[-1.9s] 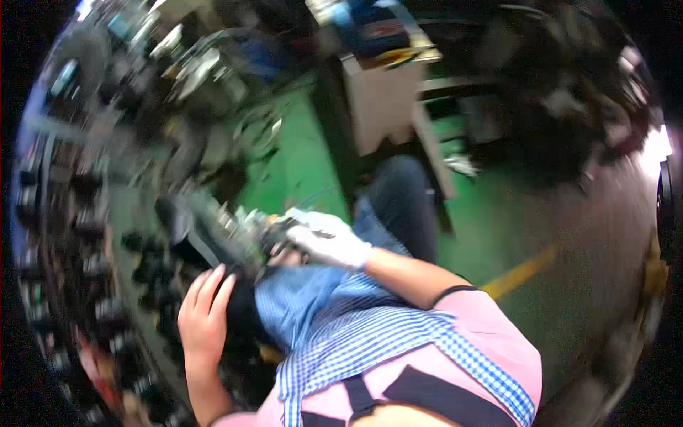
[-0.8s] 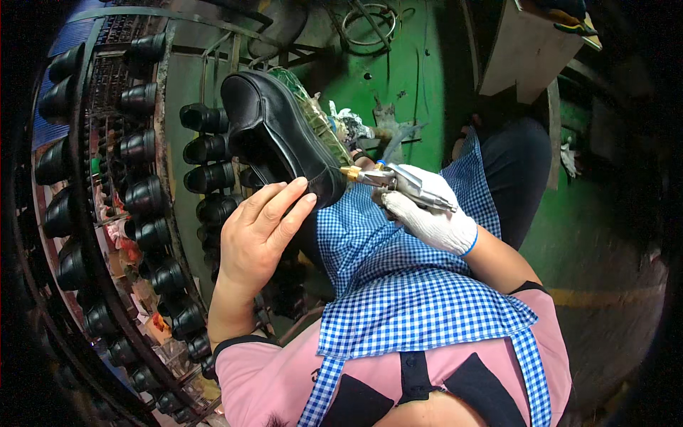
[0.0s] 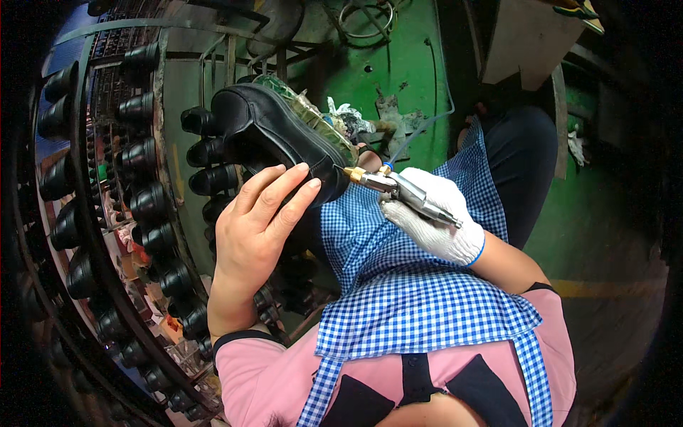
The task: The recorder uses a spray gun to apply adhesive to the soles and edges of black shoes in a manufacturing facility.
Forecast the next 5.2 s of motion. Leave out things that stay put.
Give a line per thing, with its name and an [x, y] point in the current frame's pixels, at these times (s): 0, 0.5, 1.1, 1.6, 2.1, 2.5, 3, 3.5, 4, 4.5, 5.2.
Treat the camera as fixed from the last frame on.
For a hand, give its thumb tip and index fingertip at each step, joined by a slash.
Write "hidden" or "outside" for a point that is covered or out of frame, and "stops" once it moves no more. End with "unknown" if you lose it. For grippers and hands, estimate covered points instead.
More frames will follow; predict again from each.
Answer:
metal spray gun with hose: [401, 191] [418, 172] [367, 99] [352, 146] [371, 178] [399, 200] [435, 207] [445, 165] [404, 92] [359, 106] [350, 155]
black leather shoe: [280, 142] [296, 136] [281, 126] [274, 137] [277, 149] [283, 149] [292, 138] [320, 118] [309, 100] [273, 116] [269, 136]
tape-wrapped swivel shoe stand: [309, 114] [312, 105] [317, 115] [308, 97] [308, 97] [298, 95] [294, 88] [304, 95] [315, 101] [325, 107] [310, 103]
left hand: [291, 212]/[313, 181] [310, 169]/[319, 120] [288, 60]/[251, 46] [225, 119]/[211, 104] [266, 219]/[247, 193] [294, 229]/[284, 199] [324, 204]/[352, 163] [336, 154]/[359, 88] [327, 76]/[304, 38] [294, 52]/[256, 44] [267, 50]/[228, 62]
right hand: [378, 211]/[392, 202] [393, 190]/[400, 177] [343, 110]/[350, 109] [334, 162]/[340, 144] [350, 194]/[359, 179] [380, 218]/[389, 206] [410, 224]/[418, 206] [417, 180]/[425, 167] [376, 105]/[383, 95] [339, 119]/[344, 103] [335, 165]/[339, 151]

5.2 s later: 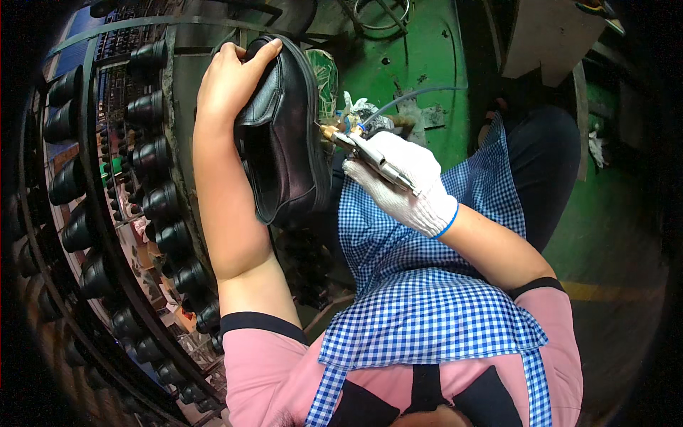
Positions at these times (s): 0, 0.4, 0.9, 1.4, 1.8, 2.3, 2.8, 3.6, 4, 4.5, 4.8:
metal spray gun with hose: [368, 156] [369, 129] [350, 86] [376, 137] [395, 108] [347, 113] [375, 125] [368, 123] [363, 164] [369, 202] [382, 208]
right hand: [352, 166]/[356, 151] [354, 140]/[357, 118] [316, 106]/[344, 76] [368, 149]/[370, 126] [363, 128]/[360, 90] [331, 131]/[322, 91] [357, 144]/[355, 116] [350, 141]/[349, 114] [351, 176]/[353, 158] [353, 222]/[356, 199] [365, 225]/[367, 205]

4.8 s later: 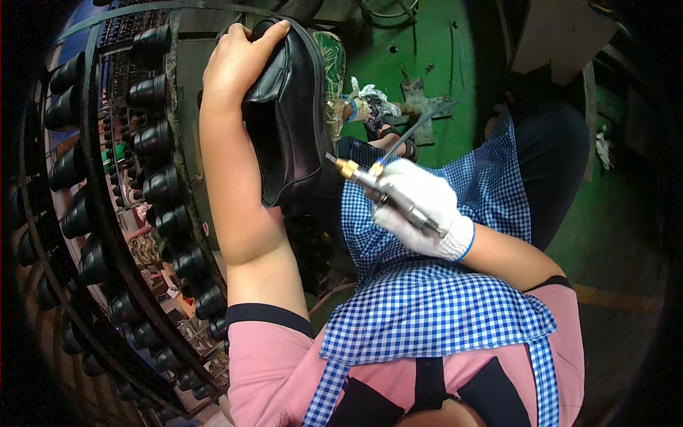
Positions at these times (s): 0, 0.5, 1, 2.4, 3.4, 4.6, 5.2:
metal spray gun with hose: [388, 194] [417, 131] [383, 129] [383, 108] [415, 100] [405, 117] [433, 160]
black leather shoe: [288, 115] [289, 109] [292, 99] [258, 203] [240, 43] [228, 48] [228, 48]
black leather shoe: [208, 101] [208, 101] [208, 101] [208, 101] [208, 101] [278, 123] [293, 123]
left hand: [286, 26]/[245, 37] [233, 51]/[221, 50] [286, 98]/[293, 94] [233, 221]/[251, 185] [240, 34]/[228, 40] [331, 197]/[323, 182] [322, 201]/[331, 181]
right hand: [371, 211]/[373, 190] [393, 143]/[398, 114] [366, 145]/[370, 120] [361, 135]/[362, 104] [382, 135]/[394, 102] [386, 121]/[385, 94] [416, 171]/[407, 150]

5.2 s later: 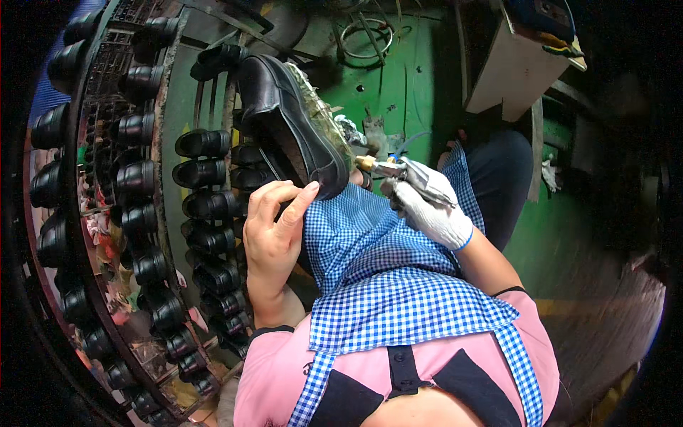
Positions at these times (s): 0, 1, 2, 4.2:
metal spray gun with hose: [401, 176] [401, 192] [405, 115] [413, 219]
black leather shoe: [292, 126] [301, 126] [329, 107] [294, 149]
tape-wrapped swivel shoe stand: [320, 112] [322, 114] [339, 136] [295, 92]
left hand: [300, 209]/[317, 184] [306, 200]/[325, 173] [339, 76]/[328, 51] [314, 225]/[310, 182]
right hand: [387, 185]/[378, 169] [378, 205]/[385, 192] [383, 122]/[385, 117] [391, 235]/[400, 219]

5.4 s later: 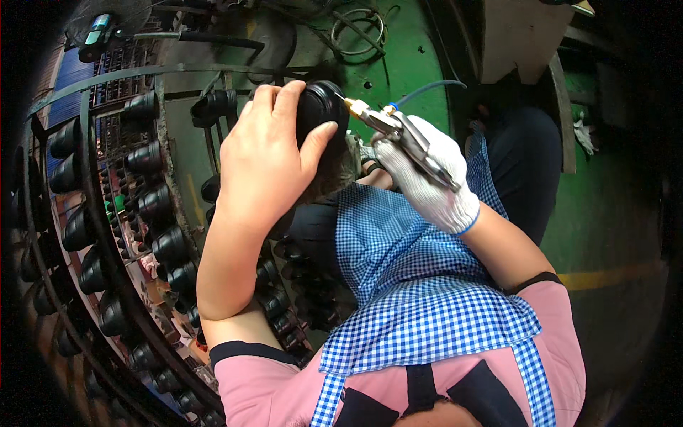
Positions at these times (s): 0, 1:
metal spray gun with hose: [403, 139] [351, 153]
black leather shoe: [312, 149] [274, 165]
tape-wrapped swivel shoe stand: [344, 165] [318, 145]
left hand: [324, 126]/[299, 87] [286, 86]/[249, 81]
right hand: [374, 153]/[377, 135] [330, 168]/[335, 152]

